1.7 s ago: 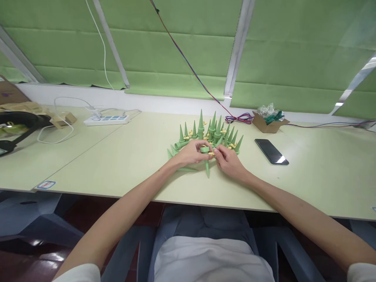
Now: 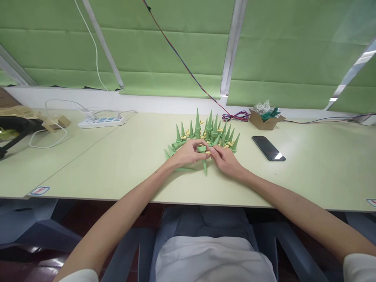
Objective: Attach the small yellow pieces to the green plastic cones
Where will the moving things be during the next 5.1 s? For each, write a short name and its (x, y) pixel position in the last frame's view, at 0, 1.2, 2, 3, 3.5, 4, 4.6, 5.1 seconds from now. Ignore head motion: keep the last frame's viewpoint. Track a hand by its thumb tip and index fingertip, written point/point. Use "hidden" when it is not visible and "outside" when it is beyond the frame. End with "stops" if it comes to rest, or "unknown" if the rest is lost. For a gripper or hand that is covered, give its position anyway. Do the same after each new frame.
green plastic cone: (204, 157) (204, 158) (204, 156) (204, 157) (198, 146) (201, 142) (186, 135) (186, 134)
small yellow plastic valve: (208, 153) (209, 154) (209, 152) (209, 153) (204, 143) (199, 139) (192, 134) (192, 136)
left hand: (211, 156)/(208, 152) (211, 157)/(210, 152) (211, 156)/(210, 149) (213, 157)/(210, 152) (208, 145)/(203, 145) (206, 152)/(208, 145) (191, 137)/(188, 141) (190, 138)/(190, 140)

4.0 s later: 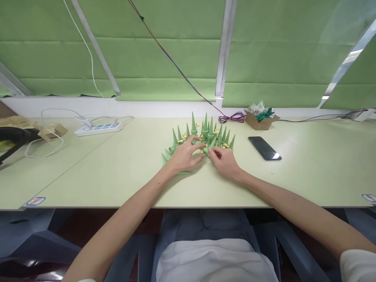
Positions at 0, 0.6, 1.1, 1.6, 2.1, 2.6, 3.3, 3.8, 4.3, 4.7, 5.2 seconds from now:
green plastic cone: (197, 145) (183, 138) (183, 137) (184, 140) (185, 139) stops
small yellow plastic valve: (196, 142) (189, 138) (189, 139) hidden hidden hidden hidden hidden hidden hidden hidden
left hand: (204, 155)/(206, 147) (188, 140)/(185, 144) (188, 141)/(188, 143) (186, 146)/(185, 149) (188, 142)/(188, 143) (189, 142)/(185, 145) (191, 150)/(191, 154) (194, 151)/(193, 156) (201, 149)/(203, 148) (202, 153)/(207, 148) (196, 153)/(202, 149)
right hand: (209, 149)/(217, 160) (206, 153)/(212, 161) (204, 156)/(212, 165) (203, 158)/(212, 165) (204, 158)/(214, 165) (203, 159)/(212, 167) (201, 164)/(212, 170) (200, 167)/(208, 173) (200, 168)/(208, 174) (200, 174)/(204, 179) (199, 173)/(206, 178)

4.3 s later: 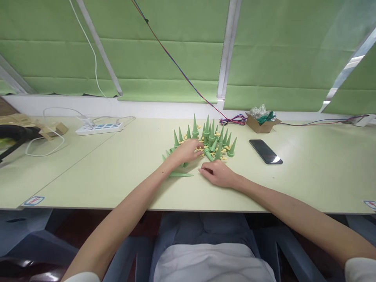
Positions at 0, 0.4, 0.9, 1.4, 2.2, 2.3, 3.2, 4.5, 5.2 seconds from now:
green plastic cone: (178, 175) (178, 175) (178, 175) (178, 175) (179, 176) (177, 169) (182, 137) (185, 139) (185, 140)
left hand: (202, 151)/(204, 150) (203, 155)/(209, 150) (197, 155)/(203, 151) (186, 149)/(188, 153) (176, 178)/(174, 177) (176, 172)/(172, 171) (184, 143)/(178, 145) (190, 143)/(188, 143) (190, 142)/(188, 145)
right hand: (201, 170)/(209, 176) (200, 176)/(205, 181) (200, 175)/(207, 180) (200, 173)/(206, 179) (200, 173)/(202, 177) (200, 173)/(202, 177) (199, 172)/(202, 178) (201, 159)/(197, 150) (196, 159)/(192, 159)

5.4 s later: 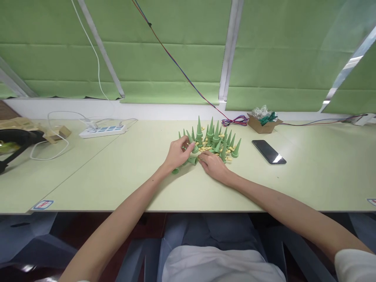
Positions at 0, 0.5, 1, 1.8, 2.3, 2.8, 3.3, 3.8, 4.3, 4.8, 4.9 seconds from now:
green plastic cone: (191, 142) (189, 141) (195, 152) (201, 158) stops
small yellow plastic valve: hidden hidden (202, 154) (206, 149) (207, 145) (205, 148) (205, 148) (209, 146) stops
left hand: (196, 143)/(192, 146) (195, 142)/(191, 146) (196, 142)/(189, 150) (205, 156)/(198, 159) (205, 153)/(202, 145) (204, 149)/(204, 151) (204, 150)/(204, 152) (198, 143)/(199, 143) (202, 146)/(197, 157) (203, 155)/(196, 160) (202, 152)/(196, 157)
right hand: (201, 160)/(197, 161) (205, 160)/(199, 160) (205, 159)/(200, 158) (210, 150)/(204, 149) (210, 147)/(207, 147) (210, 148)/(205, 149) (207, 149)/(206, 151) (211, 146)/(211, 153) stops

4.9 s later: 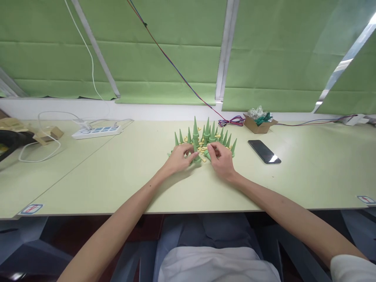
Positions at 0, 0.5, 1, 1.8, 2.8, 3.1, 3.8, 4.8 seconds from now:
small yellow plastic valve: (207, 146) (202, 149) (201, 151) (203, 152) (206, 148) stops
left hand: (199, 152)/(192, 158) (199, 147)/(190, 154) (201, 149)/(193, 155) (201, 154)/(200, 154) (201, 150)/(196, 163) (202, 154)/(198, 162) (201, 159)/(192, 162) (199, 144)/(199, 160)
right hand: (209, 146)/(208, 151) (204, 149)/(204, 156) (202, 151)/(203, 158) (202, 151)/(205, 159) (208, 147)/(207, 153) (208, 147)/(207, 153) (207, 150)/(209, 158) (207, 148)/(206, 153)

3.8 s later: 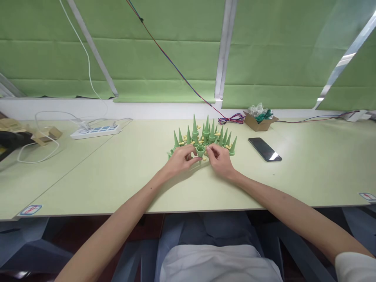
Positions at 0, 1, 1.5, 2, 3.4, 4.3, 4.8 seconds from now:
left hand: (201, 158)/(192, 160) (198, 142)/(198, 159) (202, 153)/(195, 160) (201, 156)/(197, 159) (202, 154)/(196, 163) (203, 154)/(196, 156) (201, 147)/(201, 159)

